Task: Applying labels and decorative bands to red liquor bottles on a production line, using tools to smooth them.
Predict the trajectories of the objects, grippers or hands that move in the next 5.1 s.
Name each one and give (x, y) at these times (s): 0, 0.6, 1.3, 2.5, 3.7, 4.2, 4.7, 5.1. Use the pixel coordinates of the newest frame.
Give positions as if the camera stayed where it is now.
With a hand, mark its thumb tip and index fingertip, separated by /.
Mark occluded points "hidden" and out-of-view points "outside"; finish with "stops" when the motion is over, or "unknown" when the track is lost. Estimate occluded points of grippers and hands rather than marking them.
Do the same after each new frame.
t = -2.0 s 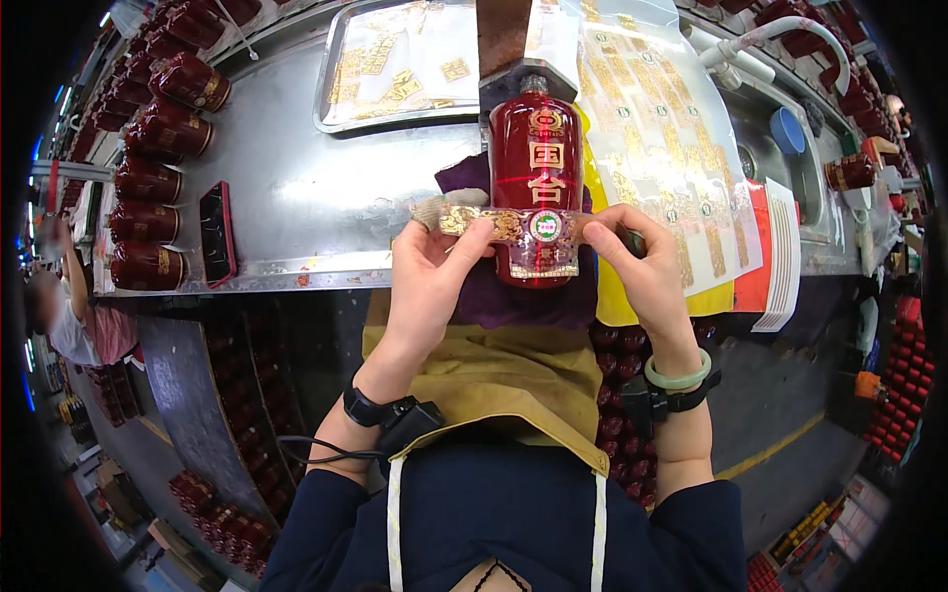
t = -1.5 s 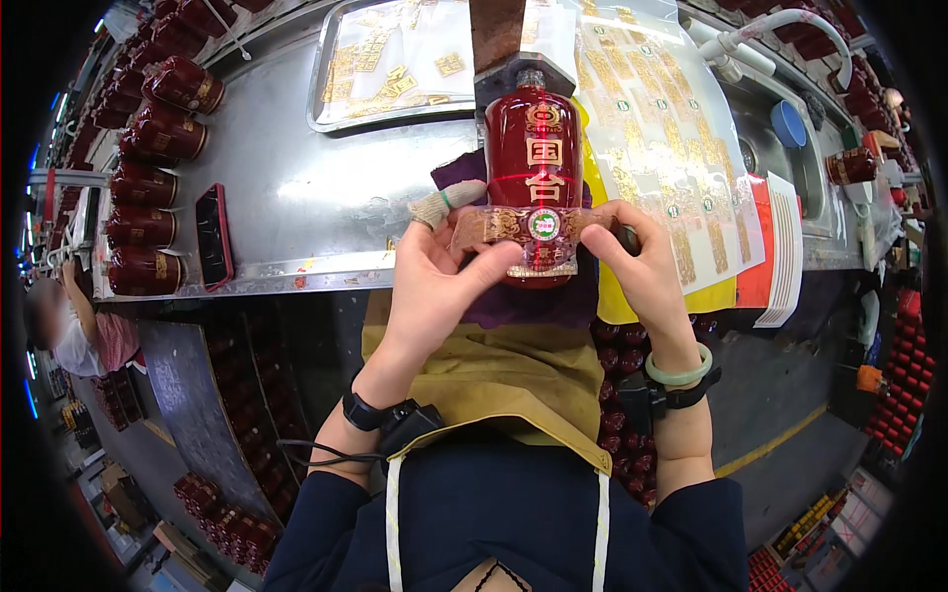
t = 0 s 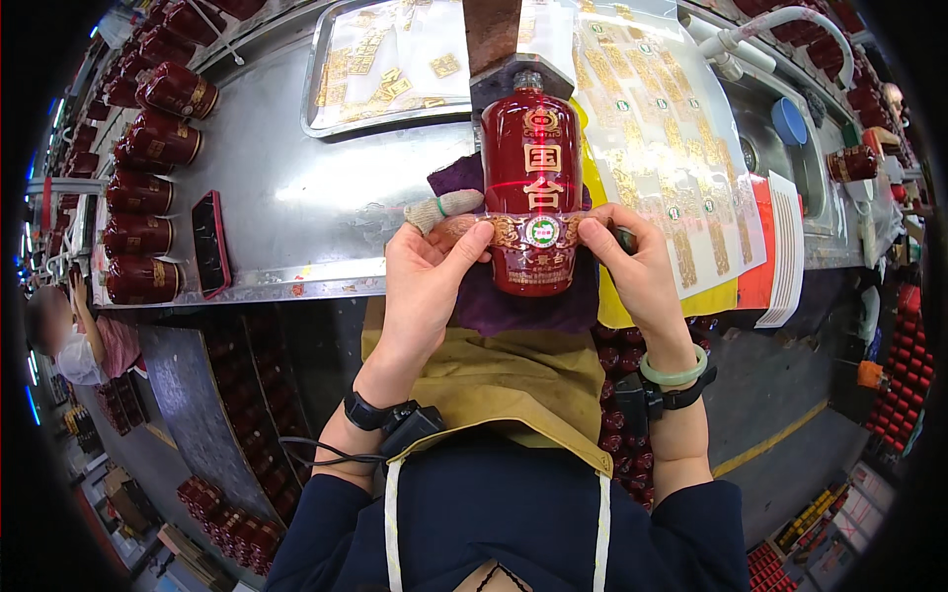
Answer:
left hand: (483, 227)/(475, 194) (482, 228)/(472, 198) (478, 231)/(470, 198) (481, 229)/(473, 196) (482, 223)/(468, 190) (520, 307)/(494, 214) (518, 262)/(483, 173) (521, 243)/(485, 170)
right hand: (579, 223)/(572, 231) (578, 225)/(571, 232) (577, 227)/(570, 235) (576, 225)/(572, 235) (637, 224)/(632, 196) (531, 284)/(589, 185) (545, 291)/(586, 189) (555, 248)/(581, 185)

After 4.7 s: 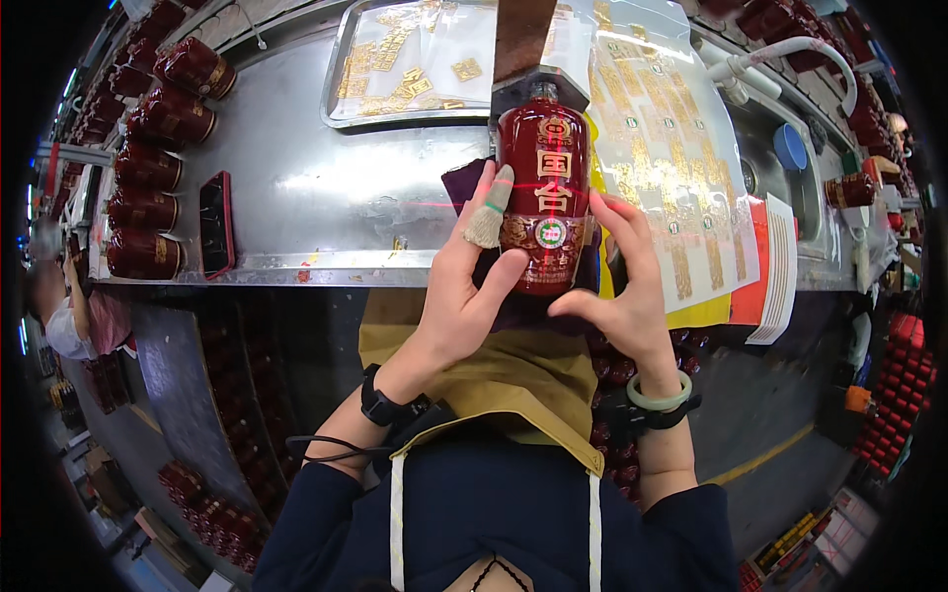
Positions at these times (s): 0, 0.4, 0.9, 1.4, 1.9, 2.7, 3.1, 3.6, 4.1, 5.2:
gold decorative band with green emblem: (544, 232) (542, 230) (544, 229) (539, 233) (535, 241) (522, 239) (537, 236) stops
dark green scraper card: (619, 248) (613, 249) (614, 240) (622, 243) (602, 250) (575, 251) (605, 239) (618, 244) (589, 254) (542, 311)
left hand: (527, 262)/(499, 175) (529, 245)/(500, 173) (541, 287)/(543, 220) (523, 281)/(511, 222) (512, 283)/(503, 225) (533, 286)/(502, 194) (521, 272)/(494, 182) (542, 316)/(518, 219) (515, 259)/(488, 191) (526, 281)/(490, 191)
right hand: (549, 292)/(594, 198) (561, 252)/(589, 195) (577, 220)/(580, 193) (578, 231)/(588, 195) (556, 239)/(572, 198) (595, 229)/(600, 209) (611, 223)/(614, 211) (635, 225)/(637, 210) (609, 228)/(613, 213) (579, 317)/(568, 305)

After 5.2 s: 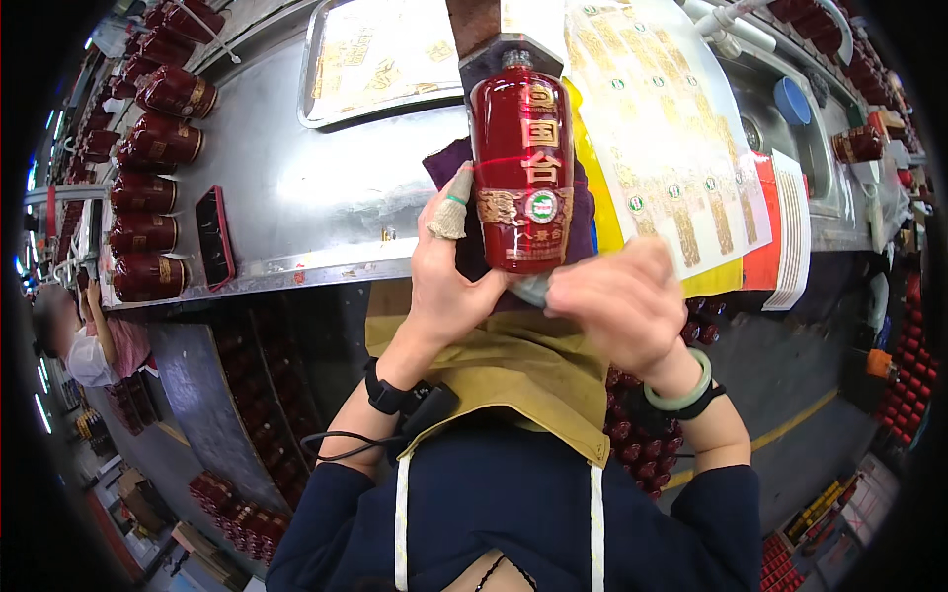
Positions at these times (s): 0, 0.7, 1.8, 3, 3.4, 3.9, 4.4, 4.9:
gold decorative band with green emblem: (529, 206) (529, 206) (534, 215) (537, 214) (530, 213) (551, 209) (525, 213) (536, 208)
dark green scraper card: (533, 290) (628, 232) (603, 212) (597, 220) (575, 226) (596, 181) (517, 174) (553, 137)
left hand: (521, 259)/(471, 169) (534, 261)/(470, 158) (509, 199)/(475, 142) (509, 204)/(474, 140) (505, 200)/(476, 140) (548, 277)/(524, 189) (542, 263)/(471, 165) (534, 259)/(455, 166)
right hand: (575, 294)/(559, 281) (628, 229)/(645, 204) (553, 208)/(576, 195) (600, 209)/(600, 183) (579, 211)/(587, 184) (606, 172)/(608, 137) (548, 220)/(514, 190) (576, 153)/(563, 131)

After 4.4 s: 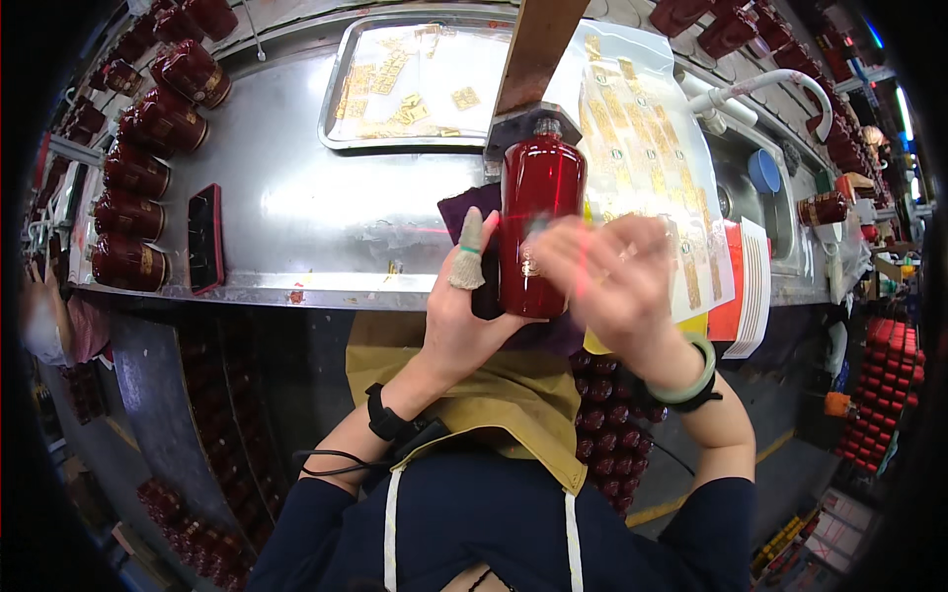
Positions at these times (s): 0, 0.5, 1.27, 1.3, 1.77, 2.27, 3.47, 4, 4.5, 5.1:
dark green scraper card: (539, 229) (571, 201) (503, 339) (521, 311) (577, 134) (555, 179) (609, 279) (560, 246) (557, 252) (553, 259)
left hand: (536, 308)/(488, 214) (530, 304)/(476, 213) (518, 308)/(485, 222) (515, 308)/(483, 223) (517, 299)/(495, 217) (514, 303)/(500, 223) (532, 302)/(563, 289) (521, 302)/(498, 233) (521, 307)/(495, 218) (527, 302)/(501, 222)
right hand: (560, 272)/(537, 244) (588, 216)/(582, 197) (549, 317)/(537, 309) (553, 314)/(541, 304) (581, 175)/(576, 160) (579, 214)/(568, 204) (627, 266)/(629, 249) (593, 271)/(581, 248) (569, 296)/(554, 273) (576, 289)/(568, 271)

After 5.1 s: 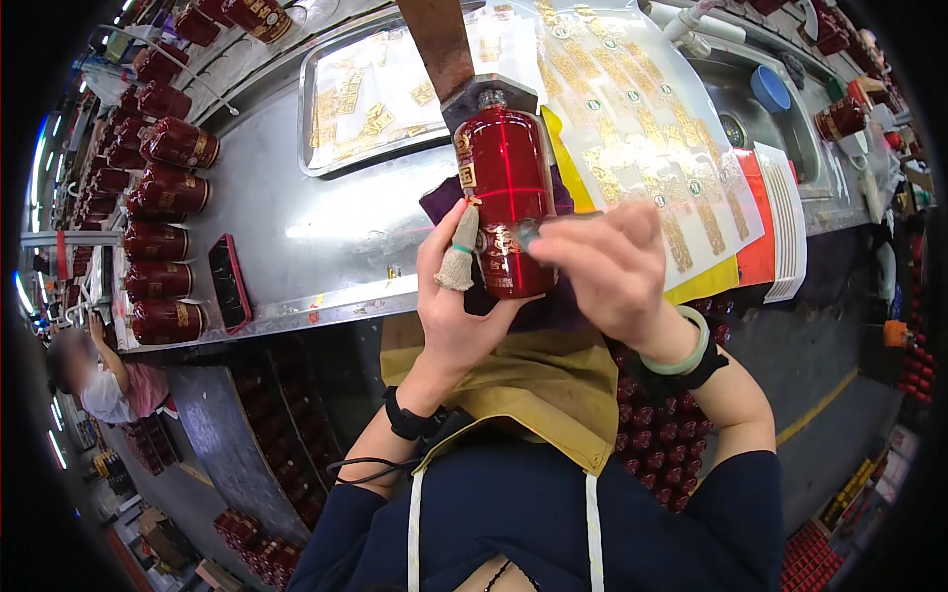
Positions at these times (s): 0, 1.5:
dark green scraper card: (527, 234) (605, 224)
left hand: (525, 282)/(472, 208) (520, 260)/(532, 219)
right hand: (562, 260)/(544, 243) (616, 203)/(621, 188)

